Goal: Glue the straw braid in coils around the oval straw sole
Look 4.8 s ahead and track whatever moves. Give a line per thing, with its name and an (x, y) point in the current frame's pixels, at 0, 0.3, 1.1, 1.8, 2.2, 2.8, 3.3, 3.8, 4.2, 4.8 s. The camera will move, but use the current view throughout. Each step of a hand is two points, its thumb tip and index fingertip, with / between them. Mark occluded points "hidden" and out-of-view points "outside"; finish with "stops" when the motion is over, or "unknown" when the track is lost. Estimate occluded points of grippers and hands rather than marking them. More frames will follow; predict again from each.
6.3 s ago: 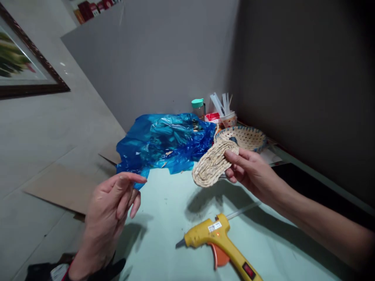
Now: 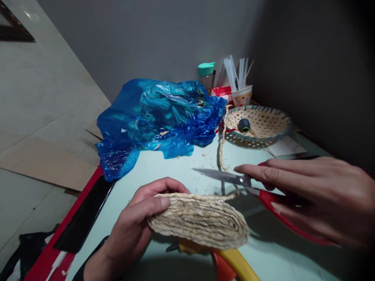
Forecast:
oval coiled straw sole: (198, 221) (191, 212) (173, 199) (187, 202) (210, 215) (223, 234) (211, 226) (207, 219) (208, 221) (209, 214)
loose straw braid: (221, 152) (221, 152) (221, 152) (221, 152) (230, 167) (269, 147) (255, 157) (243, 156) (245, 155) (246, 156)
red-handled scissors: (267, 195) (269, 186) (273, 167) (251, 161) (273, 163) stops
left hand: (175, 195)/(186, 196) (175, 194)/(177, 190) (171, 182)/(171, 174) (180, 191)/(178, 179) (203, 208)/(206, 198) (214, 209)/(217, 196) (197, 210)/(218, 203) (196, 204)/(214, 197) (194, 201)/(213, 195) (211, 226)/(207, 193)

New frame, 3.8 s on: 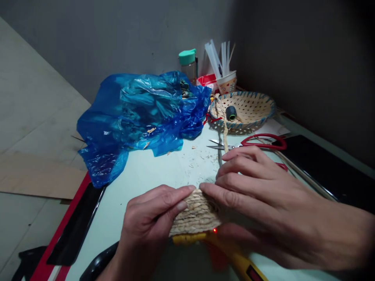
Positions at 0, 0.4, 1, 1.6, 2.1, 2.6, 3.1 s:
oval coiled straw sole: (195, 214) (196, 215) (199, 208) (199, 208) (209, 204) (202, 201) (199, 204)
loose straw braid: (226, 145) (228, 144) (230, 145) (230, 146) (240, 129) (220, 170) (187, 159)
left hand: (185, 200)/(200, 191) (183, 197)/(200, 189) (202, 218)/(195, 187) (207, 222)/(201, 187) (202, 190)/(211, 176) (196, 185)/(207, 182) (186, 187)/(198, 189)
right hand: (220, 221)/(214, 202) (211, 231)/(210, 203) (209, 226)/(211, 197) (212, 219)/(206, 193) (229, 208)/(209, 181) (236, 160)/(217, 162) (186, 149)/(173, 150)

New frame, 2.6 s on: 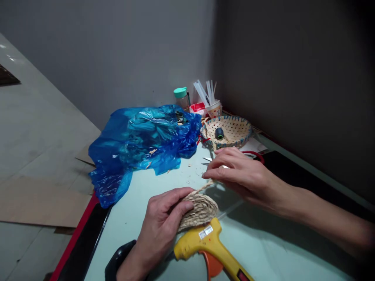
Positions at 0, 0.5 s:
loose straw braid: (207, 184) (183, 177)
left hand: (190, 198)/(199, 195) (182, 199)/(190, 200)
right hand: (218, 176)/(204, 178) (181, 169)/(172, 170)

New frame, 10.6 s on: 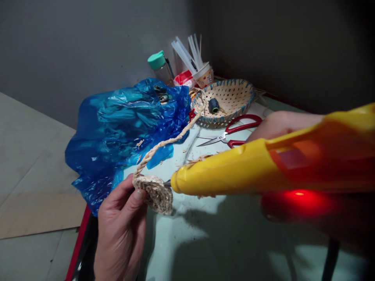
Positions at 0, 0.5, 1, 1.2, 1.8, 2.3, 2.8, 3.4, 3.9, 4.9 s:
oval coiled straw sole: (156, 194) (157, 194) (155, 196) (143, 196) (153, 208) (175, 225) (181, 224) (178, 217) (176, 215) (174, 211)
loose straw braid: (166, 143) (166, 143) (166, 143) (166, 143) (166, 143) (198, 178) (195, 185) (194, 185) (224, 125) (223, 135)
yellow hot glue gun: hidden hidden hidden (221, 154) (217, 217) (226, 225) stops
left hand: (148, 180)/(143, 173) (149, 184)/(143, 174) (148, 181)/(143, 175) (136, 180)/(136, 174) (146, 189)/(147, 176) (170, 206)/(175, 197) (177, 201)/(180, 189) (173, 195)/(174, 186) (173, 193)/(174, 183) (170, 191)/(167, 180)

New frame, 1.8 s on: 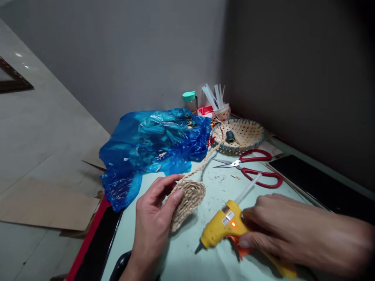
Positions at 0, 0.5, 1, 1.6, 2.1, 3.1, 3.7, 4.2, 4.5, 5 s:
oval coiled straw sole: (187, 202) (205, 216) (206, 220) (204, 214) (201, 213) (198, 211) (197, 211) (199, 214) stops
loose straw braid: (202, 165) (220, 187) (219, 190) (219, 190) (244, 153) (242, 159) (239, 162) (238, 161) (237, 161) (234, 158)
yellow hot glue gun: (231, 225) (241, 228) stops
left hand: (184, 186)/(183, 178) (199, 203)/(207, 195) (202, 203)/(205, 194) (199, 198)/(202, 190) (198, 197)/(200, 189) (195, 195)/(192, 187) (195, 192)/(191, 186) (194, 193)/(189, 187) (195, 193)/(189, 188) (193, 190)/(184, 180)
right hand: (234, 231)/(264, 241) (224, 185)/(214, 189) (238, 185)/(233, 194) (235, 184)/(230, 198) (230, 189)/(227, 198) (225, 193)/(218, 198) (222, 199)/(219, 204) (225, 200)/(218, 202) (216, 203)/(211, 198) (210, 200)/(204, 176)

